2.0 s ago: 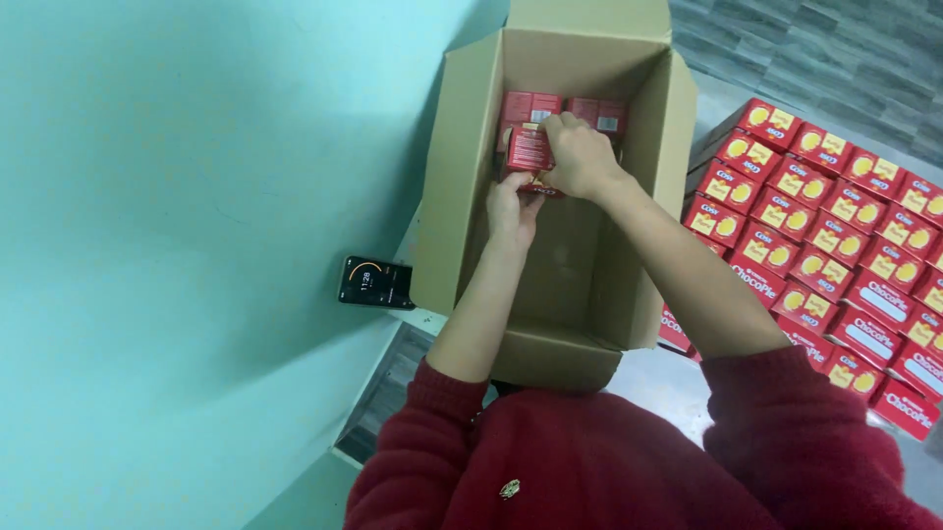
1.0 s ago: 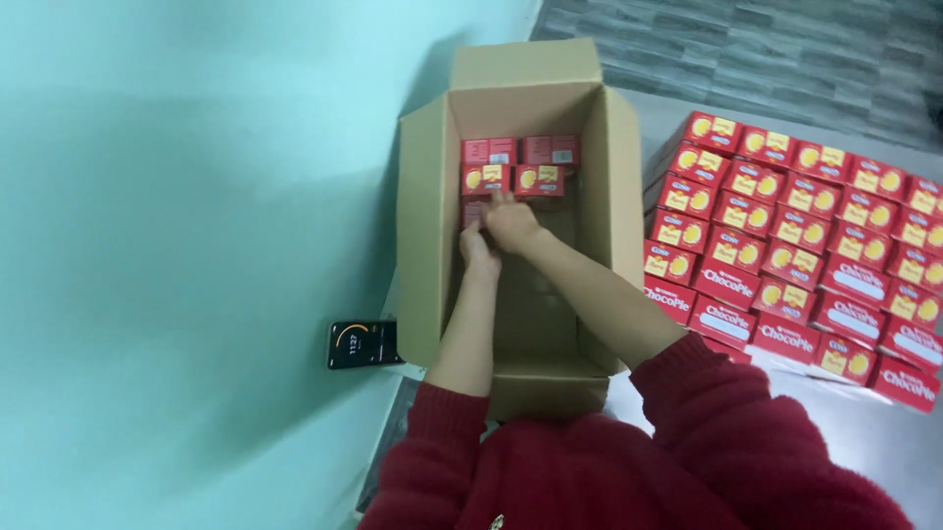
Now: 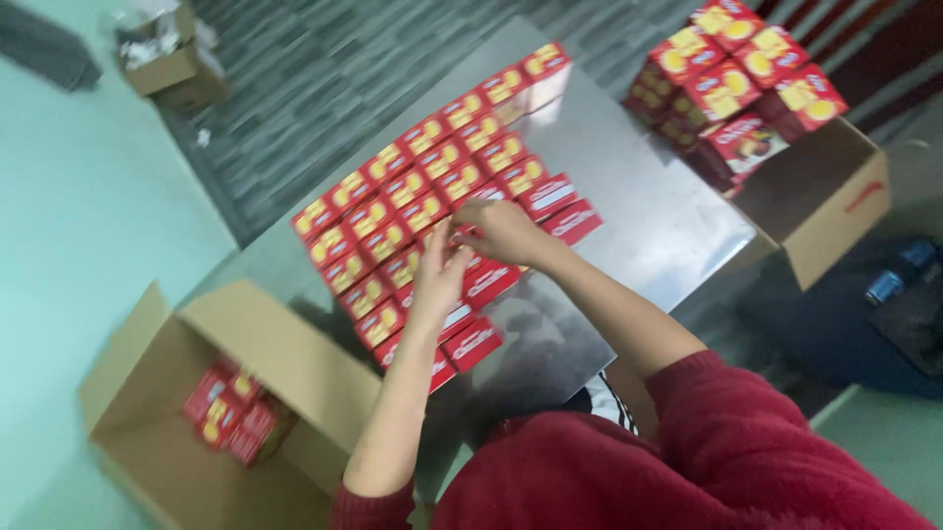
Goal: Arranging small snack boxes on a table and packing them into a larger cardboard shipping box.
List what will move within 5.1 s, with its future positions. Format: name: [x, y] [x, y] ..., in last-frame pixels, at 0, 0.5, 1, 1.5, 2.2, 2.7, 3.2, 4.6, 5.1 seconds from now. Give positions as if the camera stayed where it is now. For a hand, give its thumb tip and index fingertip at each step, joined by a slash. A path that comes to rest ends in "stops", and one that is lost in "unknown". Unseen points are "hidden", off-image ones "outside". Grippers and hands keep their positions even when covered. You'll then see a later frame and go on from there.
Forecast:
red Cosy Marie biscuit box: [722, 91] [722, 91] [732, 83] [718, 98] [662, 60] [473, 128] [185, 359] [274, 398] hidden
left hand: [463, 247]/[444, 218] [649, 192]/[627, 176] [700, 124]/[655, 130] [691, 132]/[652, 137] [618, 137]/[598, 79] [461, 184]/[419, 132] [257, 353]/[212, 338] [296, 397]/[297, 390] [280, 376]/[259, 360]
right hand: [461, 245]/[452, 229] [678, 139]/[692, 120] [710, 113]/[733, 100] [707, 119]/[724, 119] [650, 116]/[668, 43] [495, 169]/[490, 79] [276, 345]/[196, 285] [299, 375]/[299, 369] [245, 410]/[212, 400]

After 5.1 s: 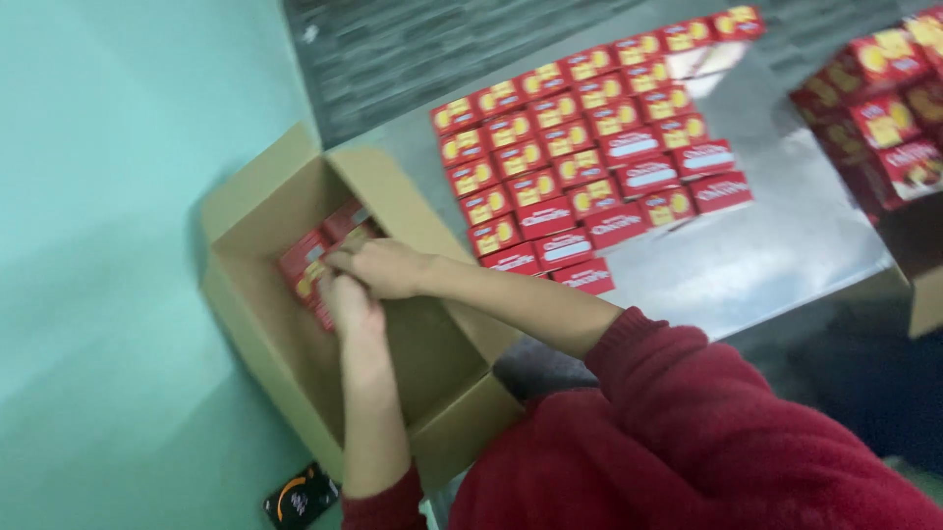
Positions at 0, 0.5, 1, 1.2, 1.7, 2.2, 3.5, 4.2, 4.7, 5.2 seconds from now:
red Cosy Marie biscuit box: [884, 59] [884, 59] [884, 59] [884, 59] [881, 77] [888, 47] [382, 235] [354, 335] [362, 341] [346, 337]
left hand: [383, 266]/[367, 244] [606, 141]/[597, 96] [800, 131]/[803, 73] [834, 119]/[842, 52] [843, 123]/[864, 50] [848, 85]/outside [400, 265]/[336, 215] [344, 328]/[330, 337] [359, 325]/[357, 326] [337, 310]/[347, 311]
right hand: [367, 278]/[339, 258] [645, 119]/[648, 77] [853, 98]/[898, 76] [885, 75]/[909, 83] [902, 68]/[903, 89] [912, 58]/[919, 49] [414, 262]/[377, 190] [366, 353]/[341, 319] [364, 336]/[355, 320] [363, 345]/[354, 328]

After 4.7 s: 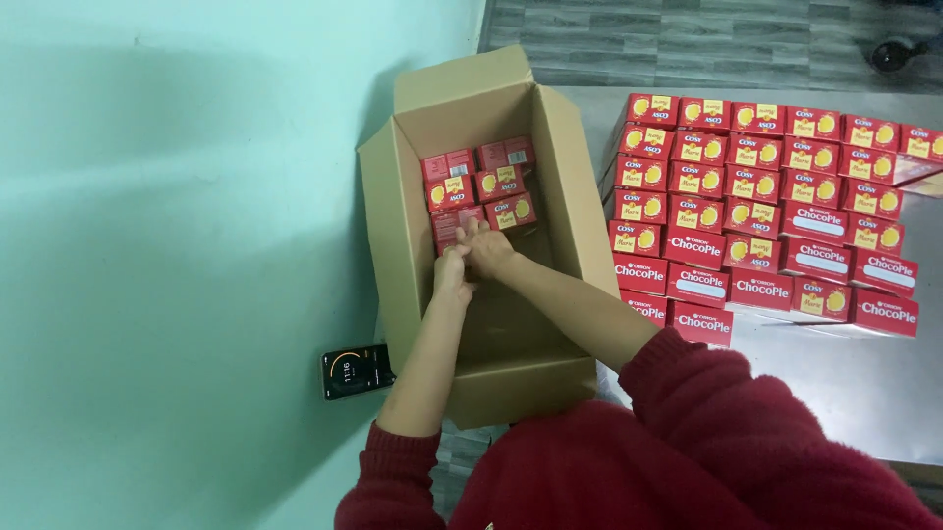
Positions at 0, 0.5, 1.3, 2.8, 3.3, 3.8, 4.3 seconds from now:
red Cosy Marie biscuit box: outside outside outside outside outside outside [830, 164]
left hand: [470, 242]/[460, 244] [455, 220]/[458, 227] [840, 211]/[841, 166] outside outside outside [781, 198]/[842, 191]
right hand: [466, 255]/[466, 237] [475, 260]/[473, 241] [888, 235]/[915, 208] outside outside outside [853, 174]/[868, 119]

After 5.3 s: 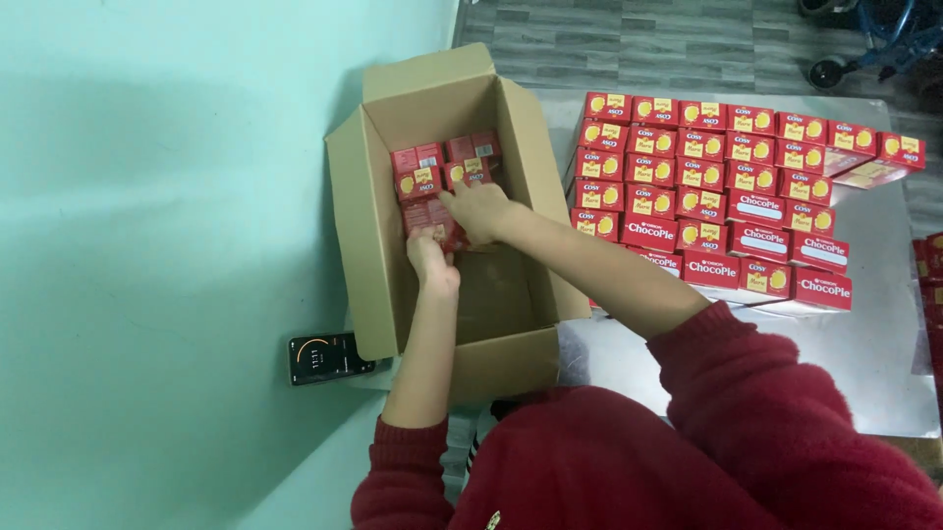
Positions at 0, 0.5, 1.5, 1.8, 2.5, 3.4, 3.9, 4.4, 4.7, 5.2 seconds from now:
left hand: [430, 215]/[419, 212] [458, 226]/[452, 225] [664, 156]/[656, 131] [822, 232]/[821, 206] outside outside outside outside outside outside
right hand: [468, 237]/[446, 200] [468, 224]/[457, 209] [676, 189]/[680, 176] [851, 215]/[867, 201] outside outside outside outside outside outside

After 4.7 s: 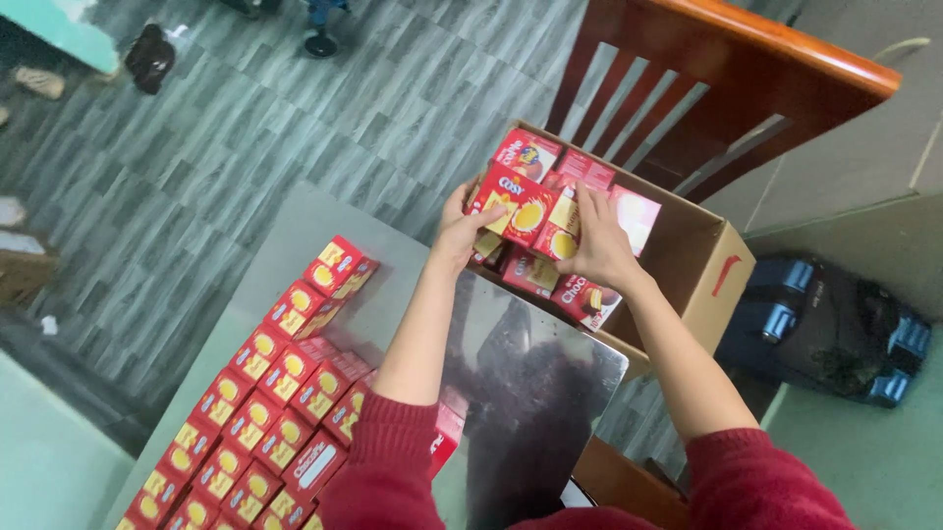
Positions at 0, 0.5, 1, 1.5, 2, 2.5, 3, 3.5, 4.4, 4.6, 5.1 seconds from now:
red Cosy Marie biscuit box: [564, 225] [439, 358] outside outside outside outside outside outside stops
red Cosy Marie biscuit box: [511, 205] [393, 307] [216, 507] outside outside outside outside outside outside outside outside
left hand: [514, 214]/[484, 184] [388, 352]/[346, 280] outside/[183, 507] outside outside outside outside outside outside outside outside
right hand: [553, 272]/[578, 183] [468, 364]/[460, 257] outside/[271, 477] outside outside outside outside outside outside outside outside

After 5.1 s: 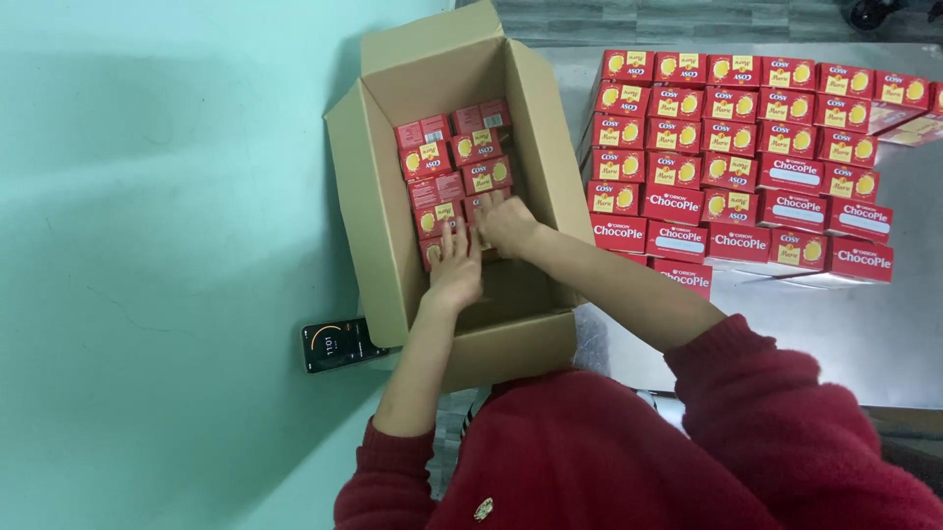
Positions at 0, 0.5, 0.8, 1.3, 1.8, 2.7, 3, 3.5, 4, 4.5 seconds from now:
left hand: [480, 284]/[477, 231] [479, 292]/[486, 260] [481, 300]/[487, 261] [505, 265]/[499, 251] [794, 268]/[828, 221] outside outside outside outside outside/[901, 102]
right hand: [498, 249]/[486, 218] [490, 259]/[490, 239] [507, 271]/[493, 245] [516, 254]/[514, 248] [853, 241]/[886, 211] outside outside outside outside outside

